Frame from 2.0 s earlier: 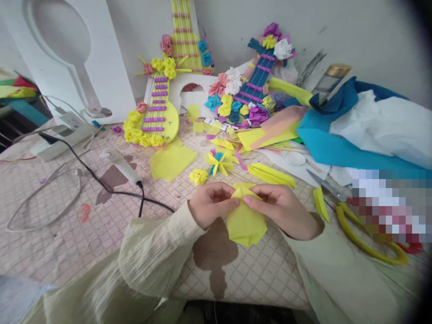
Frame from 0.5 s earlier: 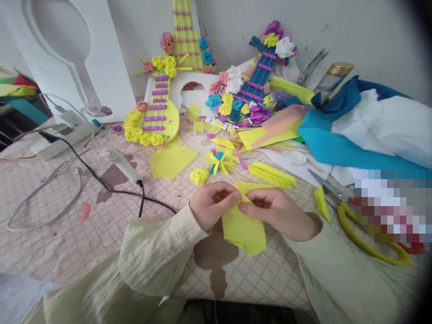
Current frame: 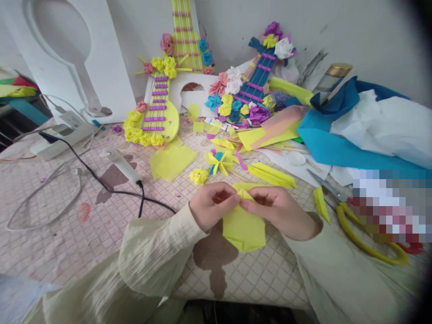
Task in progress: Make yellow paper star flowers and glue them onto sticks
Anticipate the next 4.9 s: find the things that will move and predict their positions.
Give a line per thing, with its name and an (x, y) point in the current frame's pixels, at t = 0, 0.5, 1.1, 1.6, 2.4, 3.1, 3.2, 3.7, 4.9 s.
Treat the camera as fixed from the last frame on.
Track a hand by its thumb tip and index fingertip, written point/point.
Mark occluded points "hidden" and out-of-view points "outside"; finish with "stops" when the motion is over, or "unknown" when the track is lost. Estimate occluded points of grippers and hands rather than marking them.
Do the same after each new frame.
yellow paper sheet with folded corners: (244, 223) (243, 218) (243, 219) (244, 215) (244, 212) (210, 177) (212, 177) (224, 211) (222, 217)
left hand: (242, 197)/(237, 203) (242, 198)/(238, 204) (240, 197)/(236, 205) (237, 193)/(233, 204) (243, 196)/(235, 206) (205, 161)/(203, 169) (210, 164)/(207, 172) (234, 203)/(229, 204) (211, 211)/(220, 199)
right hand: (240, 206)/(252, 213) (243, 201)/(248, 209) (245, 198)/(246, 202) (245, 197)/(247, 201) (251, 186)/(248, 195) (279, 204)/(277, 206) (296, 181)/(296, 182) (256, 207)/(244, 205) (249, 222)/(242, 218)

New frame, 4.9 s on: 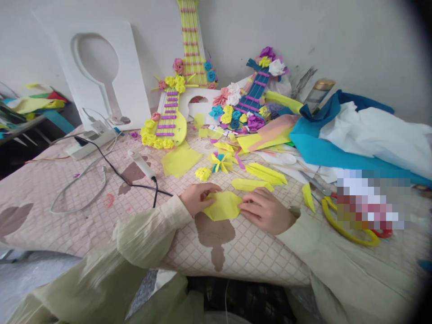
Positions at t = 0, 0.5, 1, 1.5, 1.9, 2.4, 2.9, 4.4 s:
left hand: (213, 201)/(221, 192) (217, 199)/(221, 192) (212, 204)/(219, 202) (211, 201)/(218, 198) (211, 199)/(216, 200) (208, 207)/(216, 206) (212, 207)/(215, 206) (215, 209)/(221, 198)
right hand: (245, 209)/(239, 207) (238, 203)/(234, 198) (239, 205)/(234, 204) (240, 202)/(236, 200) (243, 201)/(238, 202) (244, 206)/(238, 203) (248, 201)/(240, 203) (243, 202)/(237, 200)

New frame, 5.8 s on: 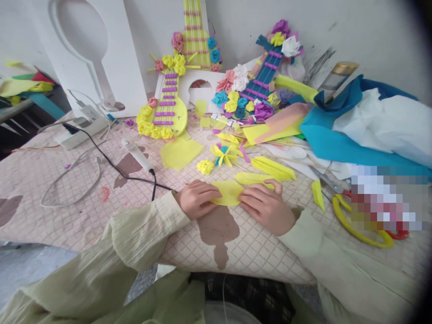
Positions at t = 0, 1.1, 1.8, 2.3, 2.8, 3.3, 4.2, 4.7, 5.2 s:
left hand: (216, 203)/(221, 197) (217, 197)/(213, 199) (217, 197)/(210, 199) (217, 197)/(210, 199) (215, 197)/(209, 196) (212, 199)/(207, 199) (209, 199)/(203, 200) (211, 198)/(217, 179) (228, 193)/(226, 177)
right hand: (242, 202)/(240, 201) (239, 195)/(242, 200) (238, 195)/(242, 200) (238, 196)/(242, 200) (238, 196)/(242, 199) (233, 205)/(218, 202) (253, 199)/(244, 205) (263, 188)/(251, 180) (231, 182)/(229, 183)

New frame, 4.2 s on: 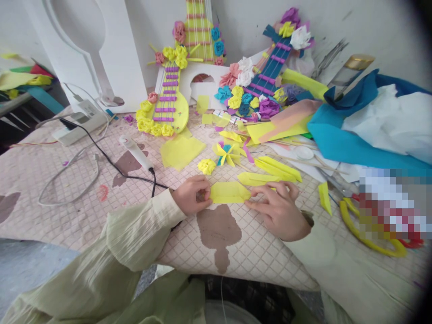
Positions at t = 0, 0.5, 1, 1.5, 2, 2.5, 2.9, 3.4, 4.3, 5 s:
yellow paper sheet with folded corners: (228, 193) (230, 192) (238, 193) (231, 199) (226, 204) stops
left hand: (210, 200)/(204, 201) (212, 199)/(219, 180) (231, 195)/(229, 178) (238, 190)/(240, 191) (224, 189)/(229, 183) (215, 218)/(220, 210) (217, 217)/(215, 209) (215, 212)/(216, 213) (216, 206)/(212, 209) (216, 207)/(211, 209)
right hand: (256, 202)/(246, 207) (267, 190)/(255, 182) (234, 184)/(232, 185) (262, 191)/(254, 179) (252, 202)/(245, 205) (248, 209)/(246, 210) (246, 208)/(246, 209) (246, 206)/(246, 208) stops

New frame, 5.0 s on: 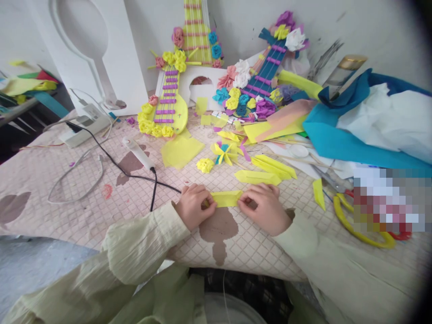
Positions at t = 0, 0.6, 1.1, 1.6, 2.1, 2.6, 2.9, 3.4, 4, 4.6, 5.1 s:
yellow paper sheet with folded corners: (225, 199) (225, 198) (222, 199) (226, 199) (229, 199) (224, 198) (224, 195) (223, 197) (232, 200) (256, 190) (293, 171)
left hand: (214, 203)/(210, 206) (213, 203)/(209, 204) (212, 203)/(206, 206) (212, 204)/(202, 205) (210, 204)/(223, 199) (215, 204)/(223, 199) (216, 197)/(221, 193) (222, 204)/(223, 196) (227, 202)/(227, 206) (241, 190)/(240, 190) (249, 184)/(250, 180)
right hand: (240, 200)/(243, 206) (240, 199)/(242, 203) (233, 209)/(218, 207) (255, 204)/(244, 208) (248, 205)/(241, 202) (237, 200)/(233, 200) (237, 191)/(234, 191) (235, 199)/(235, 199) (241, 203)/(237, 208) (276, 191)/(272, 192) (314, 181)/(309, 178)

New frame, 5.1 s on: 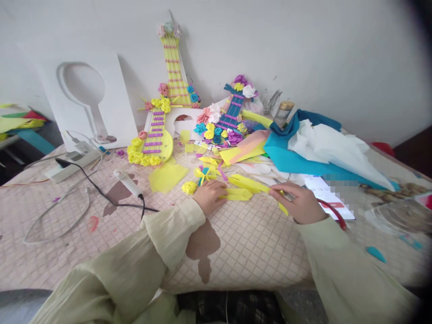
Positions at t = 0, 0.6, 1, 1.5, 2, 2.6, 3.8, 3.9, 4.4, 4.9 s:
yellow paper sheet with folded corners: (258, 186) (239, 213) (232, 219) (210, 212) (215, 205) (221, 202) (220, 205) (220, 205) (218, 205) (216, 206)
folded yellow paper strip with pointed ends: (237, 194) (236, 197) (235, 199) (221, 183) (217, 186) (217, 197) stops
left hand: (228, 201)/(229, 197) (229, 199)/(231, 195) (226, 194)/(229, 194) (218, 187)/(215, 188) (216, 191)/(215, 190) (214, 186)/(223, 198) (219, 195)/(225, 199) (219, 193)/(225, 199) (219, 195)/(225, 200) (219, 195)/(223, 201)
right hand: (272, 192)/(269, 190) (255, 214)/(251, 214) (246, 218)/(244, 220) (225, 205)/(225, 209) (231, 199)/(227, 200) (231, 195)/(229, 197) (230, 194)/(225, 191) (229, 194)/(225, 193) (227, 212)/(221, 197) (225, 207)/(220, 205)

